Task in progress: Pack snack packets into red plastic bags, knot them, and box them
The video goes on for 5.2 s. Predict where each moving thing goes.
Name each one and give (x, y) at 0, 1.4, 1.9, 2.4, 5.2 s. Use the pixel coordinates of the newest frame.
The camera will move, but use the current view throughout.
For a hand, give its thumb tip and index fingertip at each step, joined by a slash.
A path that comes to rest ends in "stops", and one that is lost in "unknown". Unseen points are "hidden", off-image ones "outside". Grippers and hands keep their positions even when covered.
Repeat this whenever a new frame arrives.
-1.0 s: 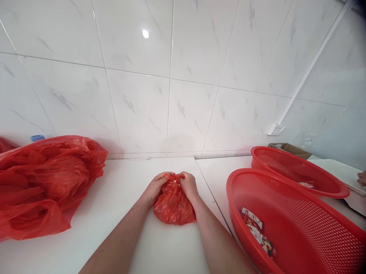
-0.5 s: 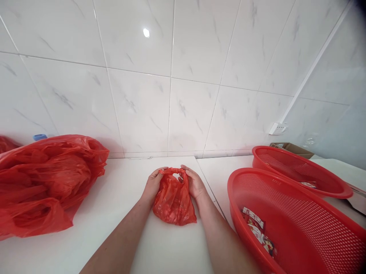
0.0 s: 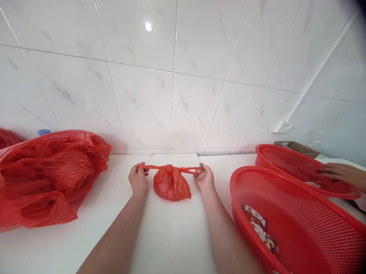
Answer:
red plastic bag of snacks: (172, 184) (130, 253) outside outside outside
large red bag stuffed with plastic bags: (53, 178) (53, 178) (53, 178) (53, 178) (9, 200)
left hand: (142, 166)/(145, 164) (117, 246)/(113, 251) unknown
right hand: (202, 164)/(202, 165) (162, 213)/(158, 218) (161, 216)/(158, 218) (152, 231)/(150, 213) outside/(193, 270)

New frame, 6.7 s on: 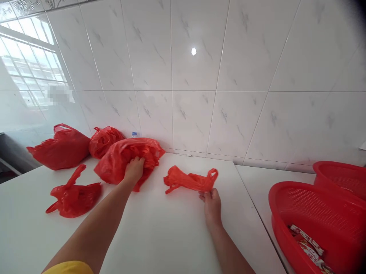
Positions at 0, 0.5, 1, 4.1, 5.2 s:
small red plastic bag with loop handles: (192, 180) (210, 181) (209, 183) (206, 212) (214, 199)
left hand: (141, 166)/(144, 162) (188, 178)/(194, 168) (205, 175)/(205, 179) (186, 238)/(194, 215) (208, 209)/(215, 201)
right hand: (204, 190)/(203, 191) (218, 191)/(219, 189) (215, 188)/(215, 189) (221, 197)/(220, 202) (221, 195)/(224, 188)

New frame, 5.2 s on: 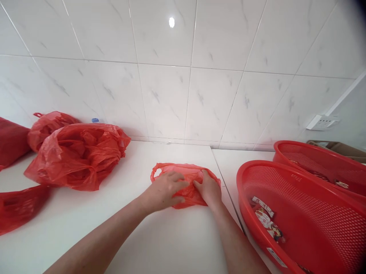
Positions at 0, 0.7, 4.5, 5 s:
small red plastic bag with loop handles: (188, 185) (181, 190) stops
left hand: (180, 197)/(188, 188) (160, 176)/(147, 165) (161, 179)/(159, 173) (160, 179)/(159, 173)

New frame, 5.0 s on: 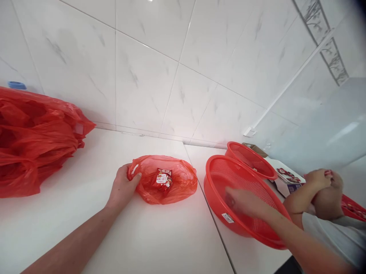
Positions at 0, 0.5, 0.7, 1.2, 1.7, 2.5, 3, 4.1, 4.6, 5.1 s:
small red plastic bag with loop handles: (164, 180) (162, 180) (162, 180) (166, 179) (169, 178) (169, 177) (169, 180) (170, 155) (169, 157) (168, 171)
dark red snack packet: (231, 201) (179, 180) (175, 180) (175, 180) (175, 180) (175, 180) (175, 180) hidden hidden hidden
left hand: (141, 172)/(137, 166) (141, 173)/(138, 166) (142, 172)/(139, 166) (145, 172)/(139, 163) (153, 181)/(145, 162) (150, 175)/(137, 158) (148, 164)/(140, 157) (137, 140)/(126, 126) (156, 153)/(155, 147) (157, 157)/(156, 154)
right hand: (234, 193)/(236, 192) (183, 185)/(175, 176) (183, 180)/(181, 168) (199, 177)/(199, 172) (192, 165)/(194, 168) (202, 175)/(209, 168) (197, 182)/(199, 177) (196, 157)/(208, 149) (181, 154)/(182, 149) (194, 152)/(185, 151)

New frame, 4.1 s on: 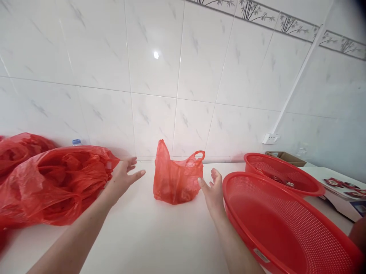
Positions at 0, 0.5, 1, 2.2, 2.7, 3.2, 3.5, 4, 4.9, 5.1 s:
small red plastic bag with loop handles: (177, 180) (177, 181) (178, 196) (180, 193) (178, 198) (179, 204) (182, 203) (181, 202) (182, 200) (180, 189)
left hand: (146, 170)/(139, 159) (165, 179)/(165, 173) (167, 182)/(167, 179) (163, 175)/(167, 175) (167, 178)/(166, 172) (177, 183)/(175, 178) (179, 184)/(179, 174) (174, 182)/(173, 185) (173, 182)/(174, 183) (162, 176)/(162, 177)
right hand: (201, 178)/(214, 168) (188, 177)/(191, 172) (200, 174)/(193, 173) (195, 173)/(197, 173) (185, 172)/(178, 174) (177, 179)/(175, 182) (179, 176)/(179, 183) (183, 178)/(179, 180) (190, 177)/(190, 174) (199, 173)/(202, 171)

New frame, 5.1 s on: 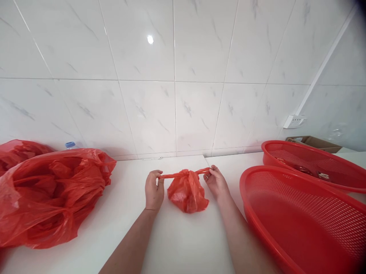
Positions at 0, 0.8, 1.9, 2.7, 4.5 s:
small red plastic bag with loop handles: (187, 192) (182, 186) (179, 190) (169, 207) hidden
left hand: (164, 178)/(164, 179) (184, 194)/(175, 171) (181, 188)/(176, 187) (151, 197)/(156, 201) unknown
right hand: (208, 171)/(211, 168) (179, 191)/(183, 168) (180, 188)/(185, 188) (193, 176)/(190, 179) (191, 183)/(189, 182)

